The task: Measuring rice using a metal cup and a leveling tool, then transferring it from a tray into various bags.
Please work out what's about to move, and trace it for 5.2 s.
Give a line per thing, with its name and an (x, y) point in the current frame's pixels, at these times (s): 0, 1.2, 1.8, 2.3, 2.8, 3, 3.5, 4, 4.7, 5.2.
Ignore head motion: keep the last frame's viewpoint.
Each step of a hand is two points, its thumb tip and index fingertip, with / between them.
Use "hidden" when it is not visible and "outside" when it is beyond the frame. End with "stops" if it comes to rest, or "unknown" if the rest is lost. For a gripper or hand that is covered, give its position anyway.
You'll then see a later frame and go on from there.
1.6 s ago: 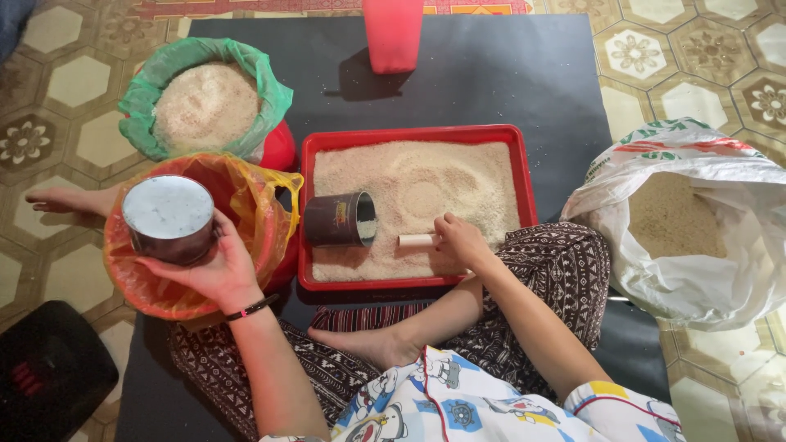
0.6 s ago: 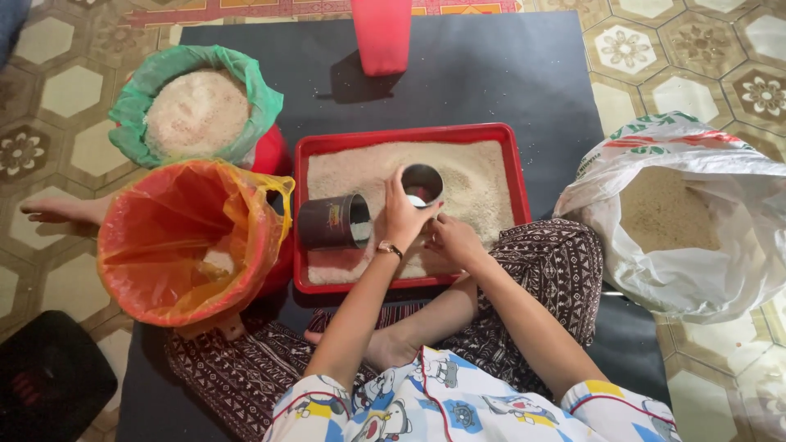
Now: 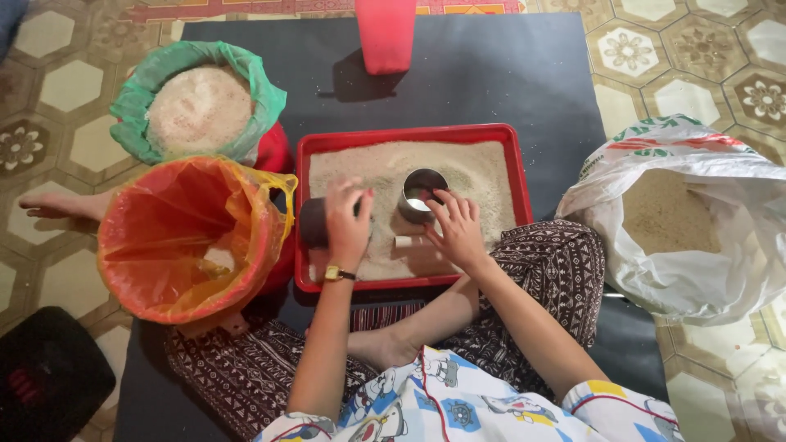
shiny steel measuring cup: (422, 195) (482, 185) (448, 185) (415, 192) (415, 193) (415, 193) (415, 193) (415, 193) (418, 181) (343, 174)
dark metal cup with label: (334, 221) (371, 153) (382, 193) (351, 182) (384, 154) (391, 152) (335, 194) (339, 201) stops
white leveling tube: (434, 241) (434, 241) (434, 241) (434, 241) (431, 240) (431, 241) (425, 227) (423, 164) (432, 216) (434, 219)
left hand: (372, 192)/(371, 188) (393, 184)/(367, 137) (390, 193)/(344, 177) (353, 193)/(300, 184) (409, 194)/(374, 151) (417, 190)/(405, 159) (366, 217)/(323, 187) (365, 221)/(321, 192) (440, 199)/(406, 149) (368, 192)/(304, 154)
right hand: (427, 224)/(427, 202) (484, 187)/(486, 188) (467, 185)/(460, 189) (412, 212)/(413, 212) (427, 246)/(429, 234) (433, 242)/(431, 233) (433, 239)/(430, 223) (428, 172)/(427, 161) (438, 229)/(436, 215) (438, 223)/(439, 217)

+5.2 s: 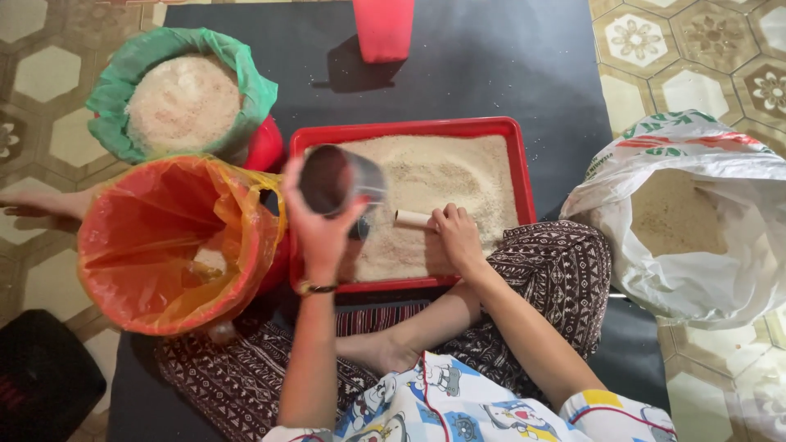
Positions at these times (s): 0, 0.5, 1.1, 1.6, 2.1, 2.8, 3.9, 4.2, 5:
shiny steel measuring cup: (340, 182) (169, 227) stops
white leveling tube: (434, 222) (431, 224) (432, 224) (432, 223) (432, 223) (432, 224) (423, 234) (416, 254) (415, 264)
left hand: (366, 199)/(299, 161) (125, 259)/(132, 222) (125, 264)/(136, 236) (124, 265)/(138, 237) (125, 266)/(140, 239) stops
right hand: (438, 226)/(438, 220) (433, 229)/(435, 221) (432, 229)/(434, 219) (436, 228)/(435, 222) (433, 227)/(437, 217) (436, 230)/(435, 221) (431, 238)/(429, 227) (422, 250)/(420, 237) (411, 264)/(412, 254)

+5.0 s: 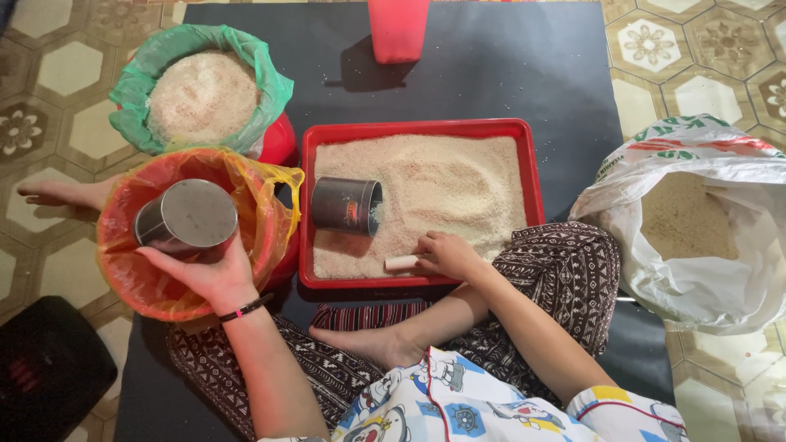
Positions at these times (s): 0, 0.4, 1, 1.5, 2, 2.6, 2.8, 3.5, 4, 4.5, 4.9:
shiny steel measuring cup: (188, 217) (188, 217) (186, 216) (180, 218) (263, 178) (429, 192) (432, 192) stops
left hand: (143, 252)/(153, 230) (143, 250)/(153, 234) (139, 250)/(150, 229) (138, 253)/(143, 223) (231, 176)/(222, 180) (452, 211)/(411, 169) (434, 214)/(419, 175) (370, 223)/(320, 201) (370, 227)/(319, 207) stops
right hand: (420, 260)/(421, 251) (419, 261)/(422, 251) (419, 259)/(421, 249) (418, 259)/(420, 249) (422, 247)/(429, 241) (455, 213)/(459, 185) (442, 224)/(438, 196) (434, 229)/(438, 213) stops

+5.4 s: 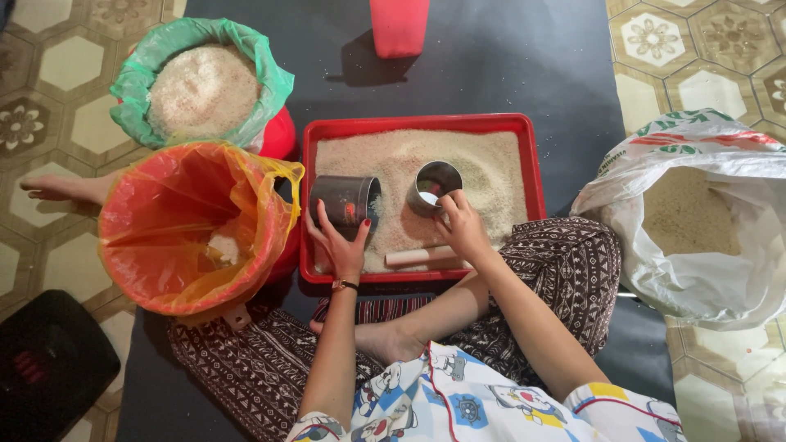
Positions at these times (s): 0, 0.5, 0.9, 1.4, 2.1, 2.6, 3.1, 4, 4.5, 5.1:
shiny steel measuring cup: (436, 189) (437, 189) (437, 189) (437, 189) (438, 188) (438, 188) (438, 188) (438, 187) (439, 186) (480, 178)
dark metal cup with label: (344, 203) (345, 202) (345, 202) (345, 202) (346, 202) (346, 202) (346, 201) (345, 201) (344, 199) (359, 167)
left hand: (372, 221)/(321, 201) (372, 220)/(321, 201) (372, 220)/(321, 201) (372, 220)/(321, 201) (373, 219)/(321, 200) (373, 219)/(321, 200) (372, 219)/(322, 200) (372, 218)/(321, 199) (376, 221)/(319, 199) (390, 187)/(343, 154)
right hand: (437, 222)/(438, 205) (437, 223)/(440, 205) (437, 223)/(440, 206) (437, 223)/(440, 205) (438, 223)/(441, 206) (438, 223)/(441, 206) (438, 222)/(440, 205) (437, 222)/(440, 205) (438, 211)/(443, 208) (479, 189)/(479, 193)

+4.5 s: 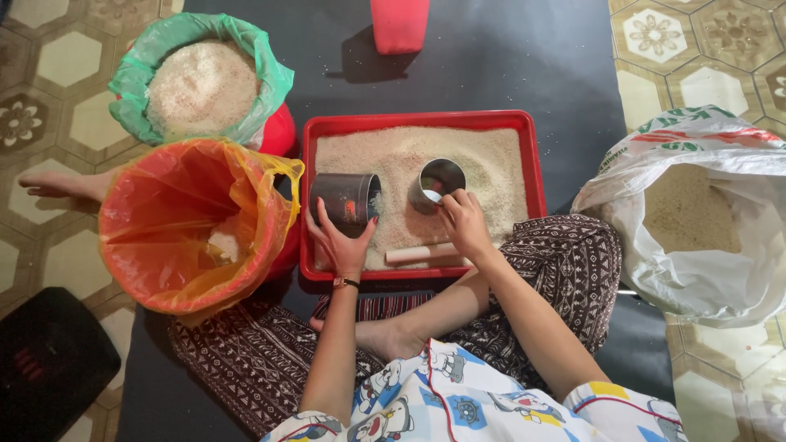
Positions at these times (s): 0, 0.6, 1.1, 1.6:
shiny steel measuring cup: (440, 185) (480, 177) (450, 174) (424, 189)
dark metal cup with label: (344, 199) (359, 166) (386, 184) (364, 181)
left hand: (376, 220)/(319, 199) (390, 187)/(343, 153) (398, 191)/(348, 181) (356, 190)/(318, 192)
right hand: (438, 211)/(443, 208) (479, 189)/(480, 193) (471, 183)/(465, 193) (429, 209)/(423, 204)

